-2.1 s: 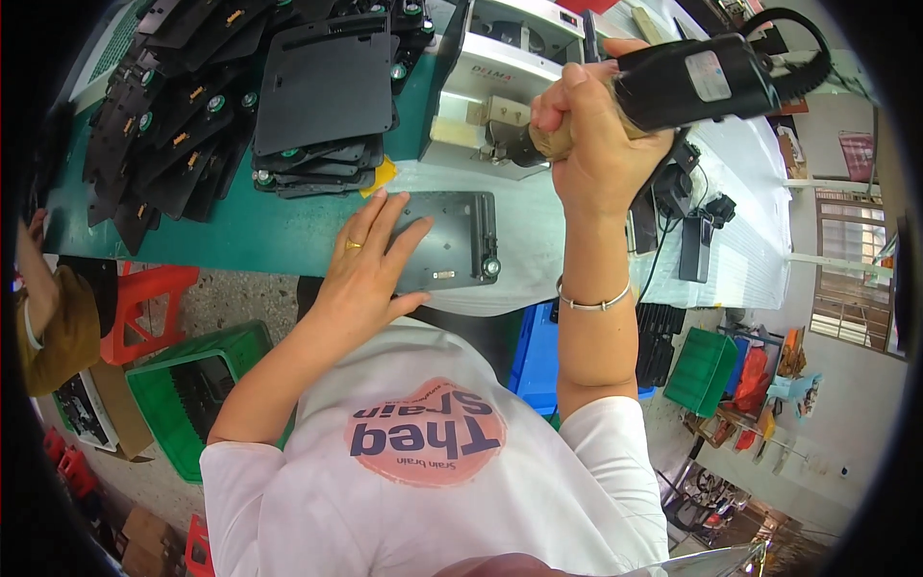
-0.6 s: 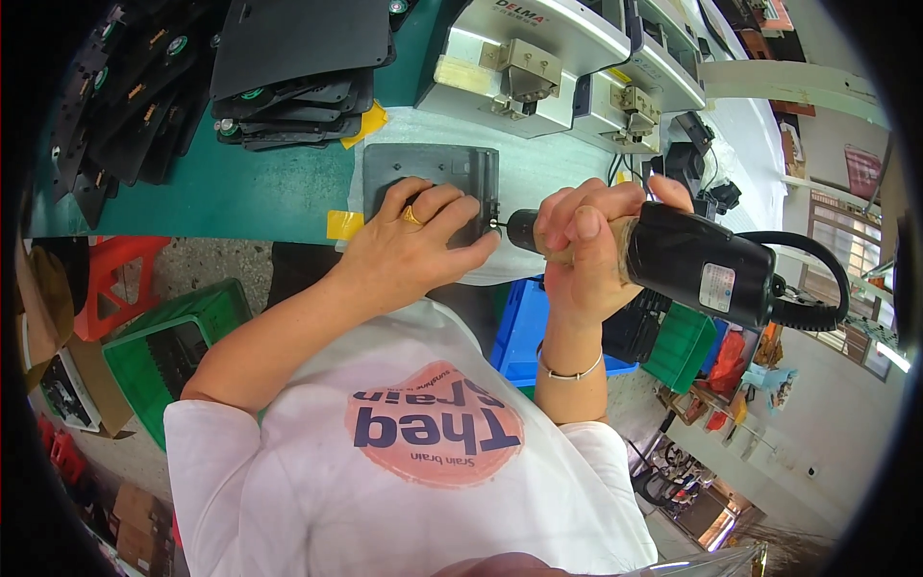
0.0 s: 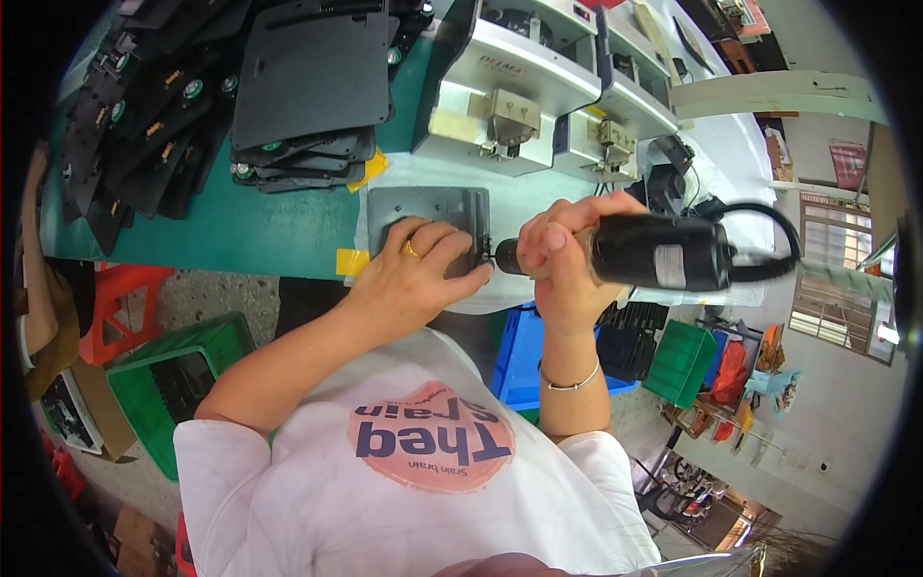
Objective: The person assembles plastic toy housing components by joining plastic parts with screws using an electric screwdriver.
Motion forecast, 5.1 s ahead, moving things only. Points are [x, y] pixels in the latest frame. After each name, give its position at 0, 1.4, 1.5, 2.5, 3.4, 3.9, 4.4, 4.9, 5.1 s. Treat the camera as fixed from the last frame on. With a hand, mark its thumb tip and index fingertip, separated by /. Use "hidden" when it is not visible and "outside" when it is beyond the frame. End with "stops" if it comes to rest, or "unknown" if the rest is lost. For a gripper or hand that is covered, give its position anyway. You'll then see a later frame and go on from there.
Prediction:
black electric screwdriver with taped grip: [623, 251] [675, 224] [667, 240] [634, 291] stops
left hand: [449, 286]/[482, 274] [460, 293]/[476, 249] [459, 293]/[476, 249] [460, 290]/[482, 260] unknown
right hand: [554, 229]/[605, 197] [617, 193]/[656, 141] [622, 229]/[662, 174] [587, 265]/[636, 234] [606, 273]/[649, 236] [609, 285]/[652, 243] [595, 279]/[645, 243] [598, 284]/[647, 241] [603, 281]/[650, 239]

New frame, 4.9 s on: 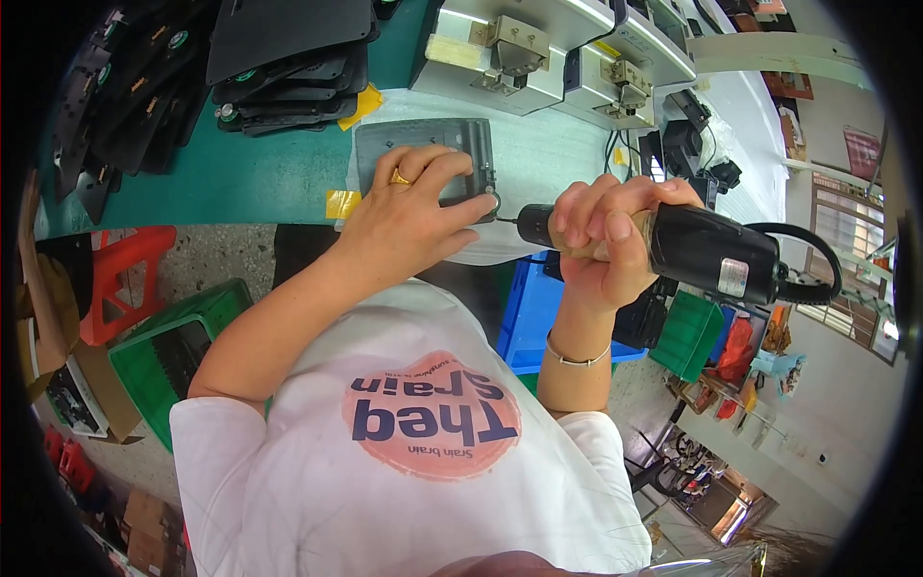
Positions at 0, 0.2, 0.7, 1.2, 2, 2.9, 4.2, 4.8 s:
black electric screwdriver with taped grip: [658, 241] [657, 238] [672, 253] [671, 259] [664, 263] [654, 271] [662, 256] [654, 243]
left hand: [462, 239]/[487, 206] [462, 240]/[488, 206] [468, 233]/[472, 221] [478, 248]/[482, 226] [473, 243]/[466, 234] [467, 248]/[464, 241] [471, 243]/[483, 215] [467, 236]/[485, 210]
right hand: [619, 222]/[671, 179] [624, 219]/[674, 177] [667, 237]/[713, 193] [664, 245]/[715, 199] [638, 249]/[690, 199] [616, 264]/[672, 211] [636, 234]/[685, 198] [616, 214]/[669, 179]

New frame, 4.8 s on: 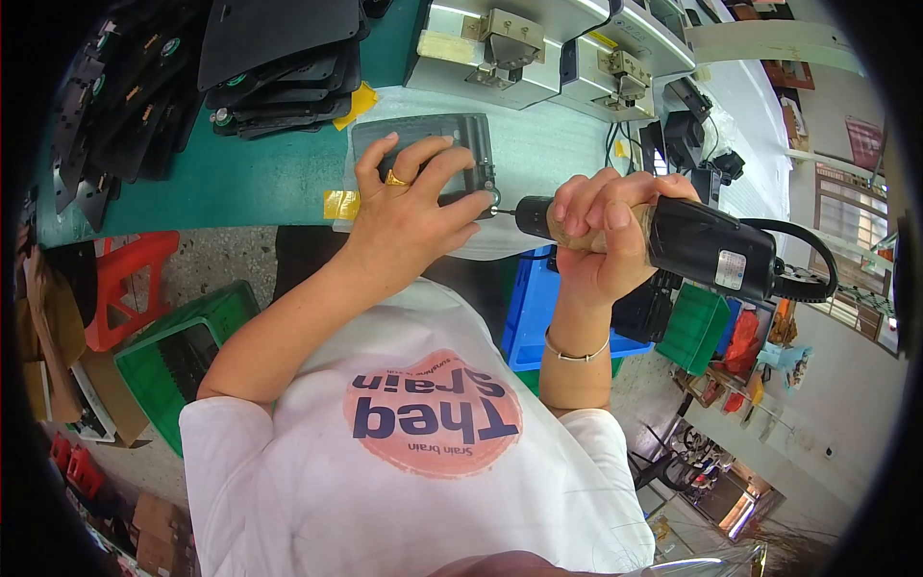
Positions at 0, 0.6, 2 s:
black electric screwdriver with taped grip: [655, 237] [646, 238] [757, 221]
right hand: [615, 208]/[669, 170] [560, 193]/[638, 169] [754, 176]/[782, 176]

